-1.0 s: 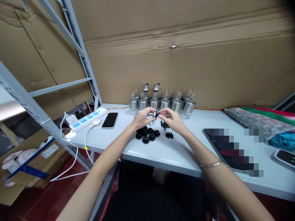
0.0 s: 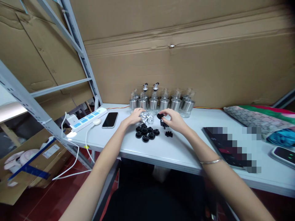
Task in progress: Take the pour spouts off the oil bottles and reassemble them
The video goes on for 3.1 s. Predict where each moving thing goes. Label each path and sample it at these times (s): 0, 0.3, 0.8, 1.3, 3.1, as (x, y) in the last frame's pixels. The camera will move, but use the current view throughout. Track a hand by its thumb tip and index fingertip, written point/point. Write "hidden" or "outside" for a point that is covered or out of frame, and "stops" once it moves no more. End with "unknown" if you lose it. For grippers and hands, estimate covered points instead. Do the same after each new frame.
round black stopper: (160, 116) (157, 124) (155, 128) stops
left hand: (140, 119)/(146, 112) (141, 120)/(145, 113) (132, 117)/(131, 114) (135, 120)/(140, 111) (142, 117)/(144, 113)
right hand: (164, 118)/(159, 115) (161, 124)/(156, 122) (159, 125)/(154, 124) (156, 120)/(155, 118) (88, 176)/(91, 182)

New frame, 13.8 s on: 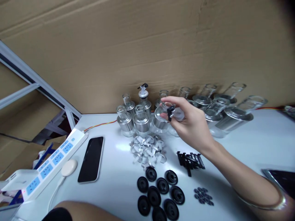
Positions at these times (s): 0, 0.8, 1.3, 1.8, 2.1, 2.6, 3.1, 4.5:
silver pour spout body: (177, 114) (199, 120) (178, 149) (171, 162) (170, 168) (176, 174) (172, 173) (164, 174)
black spout lever: (170, 112) (189, 119) (180, 144) (177, 157) (177, 163) (182, 164) (181, 163) (187, 147)
right hand: (169, 114)/(160, 101) (180, 115)/(178, 114) (165, 140)/(163, 141) (171, 161)/(172, 147) (171, 168)/(172, 154) (181, 174)/(172, 157) (172, 179)/(175, 162) (197, 147)/(193, 148)

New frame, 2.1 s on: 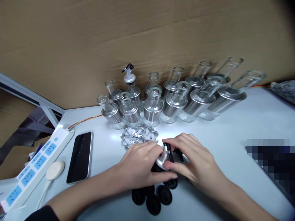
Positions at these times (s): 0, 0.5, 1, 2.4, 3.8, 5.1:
silver pour spout body: (162, 158) (168, 165) (164, 165) (156, 168) (158, 170) (158, 167)
black spout lever: (169, 152) (174, 154) (173, 153) (179, 133) hidden hidden
left hand: (172, 171)/(159, 162) (182, 179)/(163, 170) (164, 172)/(161, 169) (160, 167)/(154, 173) (161, 168)/(156, 172) (162, 167)/(157, 167)
right hand: (163, 160)/(164, 144) (173, 166)/(163, 148) (164, 172)/(166, 152) (188, 133)/(184, 133) (180, 153)/(177, 138) (180, 153)/(179, 144)

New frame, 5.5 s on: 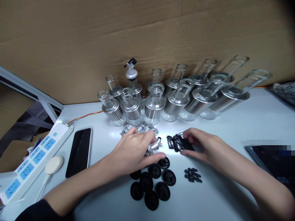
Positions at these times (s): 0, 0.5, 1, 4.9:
silver pour spout body: (155, 146) (158, 149) (169, 164) (146, 168)
small black spout cap: (159, 139) (169, 145) hidden hidden
left hand: (165, 155)/(152, 146) (166, 153)/(157, 148) (172, 169)/(162, 162) (150, 171)/(148, 166)
right hand: (181, 148)/(186, 141) (177, 150)/(169, 145) (172, 158)/(176, 170) unknown

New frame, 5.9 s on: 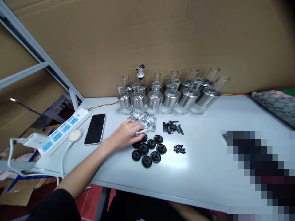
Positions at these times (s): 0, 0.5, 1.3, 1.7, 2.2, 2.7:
silver pour spout body: (141, 131) (140, 133) (140, 132) (140, 132) (140, 132) (155, 121)
left hand: (144, 133)/(142, 132) (144, 134)/(143, 133) (143, 133)/(142, 132) (143, 133)/(142, 132) (143, 133)/(142, 133) (160, 125)/(161, 124)

